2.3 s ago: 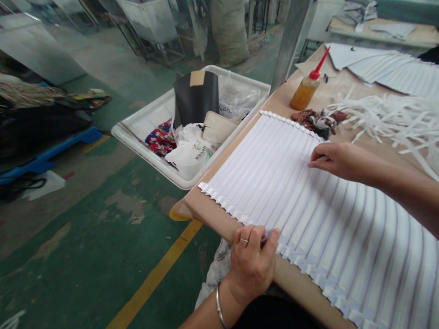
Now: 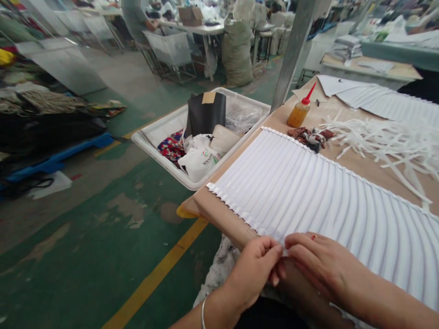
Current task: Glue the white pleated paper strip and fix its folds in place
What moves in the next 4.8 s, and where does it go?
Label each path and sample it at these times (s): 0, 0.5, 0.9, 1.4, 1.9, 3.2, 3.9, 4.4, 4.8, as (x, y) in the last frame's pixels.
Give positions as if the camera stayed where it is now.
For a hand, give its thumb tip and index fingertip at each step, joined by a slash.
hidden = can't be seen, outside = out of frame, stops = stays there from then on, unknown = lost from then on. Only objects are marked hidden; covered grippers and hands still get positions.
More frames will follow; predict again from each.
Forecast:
thin white strip: (328, 224) (306, 221) (301, 216) (305, 211) (290, 174) (287, 175) (287, 179) hidden hidden
thin white strip: hidden hidden hidden hidden hidden hidden (367, 145) (346, 214) (321, 223)
left hand: (285, 239)/(282, 260) (266, 245)/(267, 257) (261, 238)/(266, 236) (264, 230)/(269, 222) (261, 230)/(269, 221) (256, 231)/(267, 221) (253, 231)/(263, 222) (292, 251)/(297, 242) (269, 240)/(268, 251)
right hand: (294, 262)/(288, 267) (279, 225)/(282, 230) (276, 212)/(280, 217) (278, 209)/(281, 213) (296, 171)/(300, 173) (303, 152)/(305, 154) (346, 160)/(346, 162) (309, 251)/(309, 261) (278, 229)/(282, 235)

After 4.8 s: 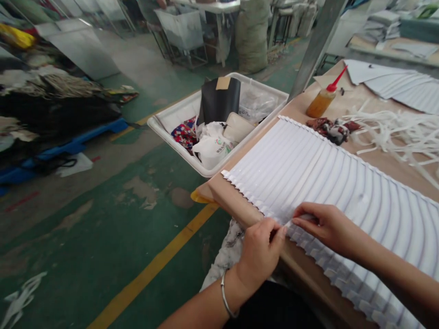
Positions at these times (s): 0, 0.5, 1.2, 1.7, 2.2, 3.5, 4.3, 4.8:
thin white strip: (343, 216) (317, 201) (304, 183) (302, 163) (301, 164) (301, 167) hidden hidden
thin white strip: hidden hidden hidden hidden hidden (380, 137) (340, 214) (305, 195)
left hand: (282, 228)/(281, 239) (267, 219)/(271, 217) (271, 213)/(277, 207) (269, 213)/(276, 206) (267, 212)/(276, 206) (262, 211)/(271, 206) (292, 237)/(289, 250) (260, 219)/(265, 216)
right hand: (293, 219)/(296, 225) (286, 197)/(288, 201) (293, 187)/(296, 189) (307, 164)/(307, 166) (318, 149)/(320, 151) (365, 153)/(365, 157) (298, 247)/(291, 242) (280, 199)/(283, 203)

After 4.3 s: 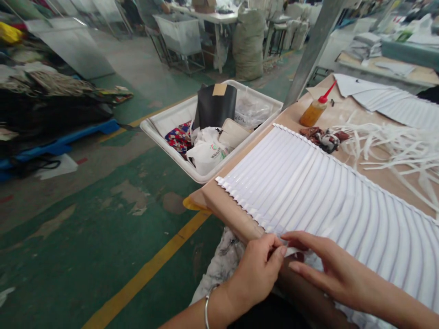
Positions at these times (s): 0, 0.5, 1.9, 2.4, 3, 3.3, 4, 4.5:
thin white strip: (333, 224) (299, 204) (288, 170) (286, 171) (289, 168) (288, 168) (289, 172) hidden
thin white strip: hidden hidden hidden hidden hidden hidden (363, 146) (361, 162)
left hand: (287, 248)/(283, 261) (254, 228)/(260, 225) (260, 216)/(267, 210) (260, 217)/(266, 210) (254, 221)/(264, 210) (254, 221)/(264, 210) (253, 219)/(263, 210) (261, 226)/(270, 215)
right hand: (293, 258)/(286, 252) (275, 207)/(278, 211) (291, 171)/(297, 172) (290, 169)/(298, 170) (309, 147)/(310, 150) (307, 146)/(309, 148) (352, 149)/(350, 152) (341, 178)/(338, 181)

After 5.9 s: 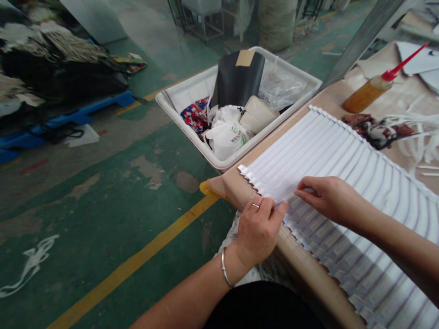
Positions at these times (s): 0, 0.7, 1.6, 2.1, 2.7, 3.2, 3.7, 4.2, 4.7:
thin white strip: (326, 193) (325, 160) (324, 156) (321, 156) (319, 157) hidden hidden hidden hidden
thin white strip: hidden hidden hidden hidden hidden outside (389, 239) (367, 249) (326, 194)
left hand: (279, 211)/(286, 203) (277, 210)/(285, 202) (274, 209)/(285, 201) (273, 209)/(284, 201) (273, 209)/(284, 201) (272, 215)/(282, 209) (344, 262)/(341, 262) (307, 264)/(312, 268) (266, 217)/(272, 213)
right hand: (297, 194)/(302, 198) (323, 163)/(327, 165) (337, 145)/(341, 148) (344, 134)/(347, 137) (382, 131)/(383, 132) (412, 161)/(429, 176) (369, 266)/(357, 264) (313, 268)/(302, 257) (294, 191)/(301, 198)

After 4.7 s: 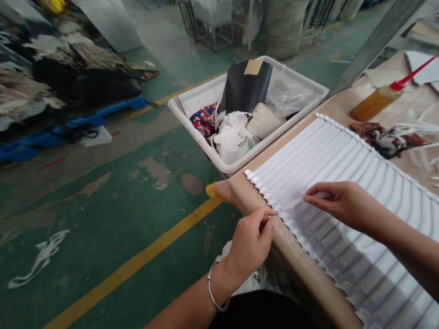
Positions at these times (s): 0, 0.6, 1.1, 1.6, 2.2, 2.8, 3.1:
thin white strip: (333, 201) (321, 186) (321, 167) (319, 164) (317, 161) (318, 164) (318, 166)
left hand: (271, 222)/(277, 219) (280, 210)/(288, 203) (277, 208)/(287, 201) (275, 209)/(285, 200) (273, 209)/(284, 200) (272, 212)/(284, 201) (271, 211)/(284, 201)
right hand: (300, 197)/(307, 204) (299, 186)/(306, 194) (320, 164)/(328, 172) (324, 162)/(329, 165) unknown

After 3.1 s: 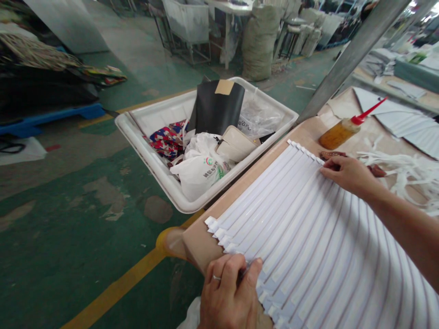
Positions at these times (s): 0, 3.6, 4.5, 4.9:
thin white strip: hidden (393, 181) outside (330, 310)
left hand: (243, 280)/(259, 263) (251, 281)/(266, 274) outside (266, 306)/(271, 325)
right hand: (318, 168)/(324, 173) (363, 181)/(360, 186) outside (284, 293)/(289, 302)

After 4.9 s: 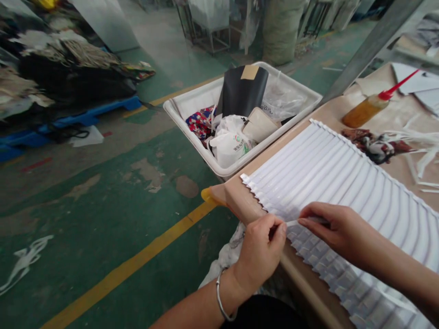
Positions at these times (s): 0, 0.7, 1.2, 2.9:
thin white strip: (333, 228) (324, 216) (312, 170) (310, 161)
left hand: (284, 227)/(287, 237) (272, 210)/(277, 203) (270, 206)/(277, 200) (265, 209)/(275, 199)
right hand: (298, 220)/(301, 229) (285, 191)/(290, 197) (314, 166)/(324, 171) unknown

